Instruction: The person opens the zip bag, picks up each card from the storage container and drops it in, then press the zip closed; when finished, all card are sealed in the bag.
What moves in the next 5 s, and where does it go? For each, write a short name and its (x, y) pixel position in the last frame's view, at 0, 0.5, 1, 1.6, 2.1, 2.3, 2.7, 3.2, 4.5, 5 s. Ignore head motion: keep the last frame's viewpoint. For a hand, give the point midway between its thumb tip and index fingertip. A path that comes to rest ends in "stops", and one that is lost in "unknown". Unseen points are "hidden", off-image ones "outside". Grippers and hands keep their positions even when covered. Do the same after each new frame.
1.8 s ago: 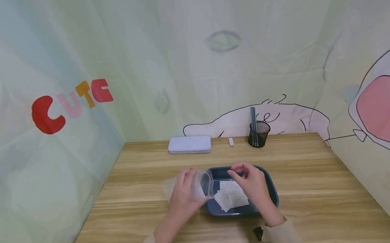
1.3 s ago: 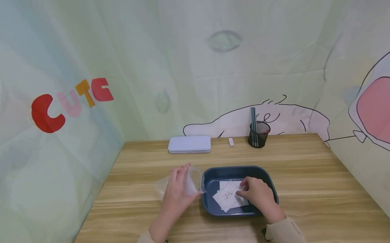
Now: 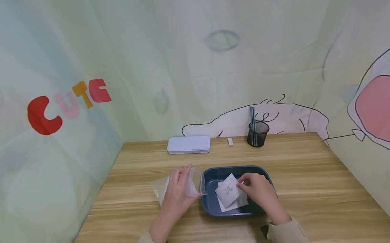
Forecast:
clear plastic zip bag: (177, 186) (178, 187) (178, 185) (179, 186) (179, 186) (181, 186) (184, 187) (186, 187) (178, 187) (178, 187)
white butterfly card: (229, 190) (230, 179) (224, 173) (211, 179) (204, 182) (201, 184) (199, 188) hidden hidden hidden
white butterfly card: (236, 202) (236, 202) (236, 202) (236, 202) (236, 202) (236, 202) (236, 202) (236, 202) (231, 200) (230, 196)
left hand: (190, 179) (191, 179) (191, 179) (193, 179) (194, 179) (195, 180) (198, 181) (200, 182) (191, 180) (191, 180)
right hand: (230, 183) (234, 174) (231, 171) (218, 177) (208, 181) (203, 183) (195, 187) (204, 181) (231, 193) (233, 186)

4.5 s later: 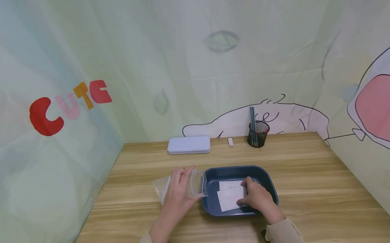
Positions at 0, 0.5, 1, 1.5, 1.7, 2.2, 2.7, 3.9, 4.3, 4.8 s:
white butterfly card: (231, 200) (230, 195) (232, 188) (226, 182) (222, 180) (216, 181) (208, 185) (200, 190) hidden hidden
right hand: (232, 193) (233, 186) (232, 173) (231, 167) (229, 167) (223, 167) (214, 171) (196, 181) (210, 181) (234, 188)

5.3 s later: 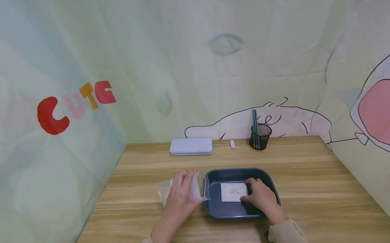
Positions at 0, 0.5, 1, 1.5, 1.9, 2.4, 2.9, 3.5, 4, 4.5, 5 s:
white butterfly card: (234, 192) (235, 193) (235, 187) (238, 182) (241, 179) (244, 175) (244, 171) hidden (235, 181) (223, 184) (214, 187)
right hand: (235, 189) (236, 191) (235, 187) (237, 183) (237, 178) (240, 171) (238, 167) (224, 175) (218, 177) (209, 178) (197, 182)

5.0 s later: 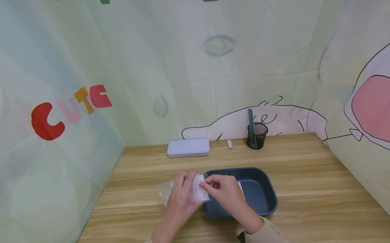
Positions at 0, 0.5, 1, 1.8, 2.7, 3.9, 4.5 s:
white butterfly card: (240, 188) (240, 188) (240, 188) (240, 188) (229, 193) (226, 180) (221, 189)
right hand: (194, 183) (192, 186) (200, 181) (231, 190) (231, 192) (232, 171) (226, 175)

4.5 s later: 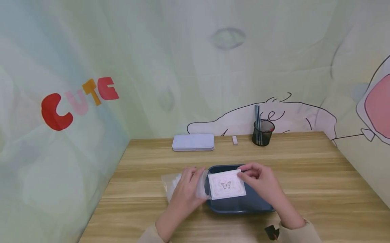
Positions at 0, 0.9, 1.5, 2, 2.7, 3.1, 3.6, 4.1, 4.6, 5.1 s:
clear plastic zip bag: (185, 186) (187, 184) (189, 184) (192, 184) (191, 182) (191, 180) (207, 184) (210, 185) (220, 185) (221, 186)
left hand: (200, 181) (203, 180) (205, 179) (207, 180) (204, 174) (204, 174) (197, 163) (204, 169) (210, 171) (211, 171)
right hand: (231, 171) (224, 170) (211, 174) (203, 179) (202, 176) (201, 174) (208, 169) (212, 170) (216, 172) (214, 173)

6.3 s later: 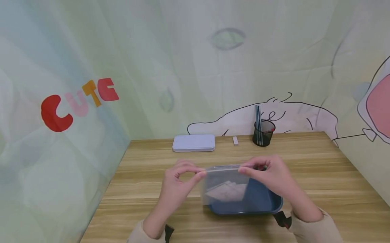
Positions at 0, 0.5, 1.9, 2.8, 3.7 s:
clear plastic zip bag: (224, 186) (223, 185) (192, 183) (179, 202) (181, 205)
left hand: (197, 170) (193, 169) (163, 152) (160, 176) (159, 182)
right hand: (233, 169) (237, 166) (203, 195) (195, 217) (196, 227)

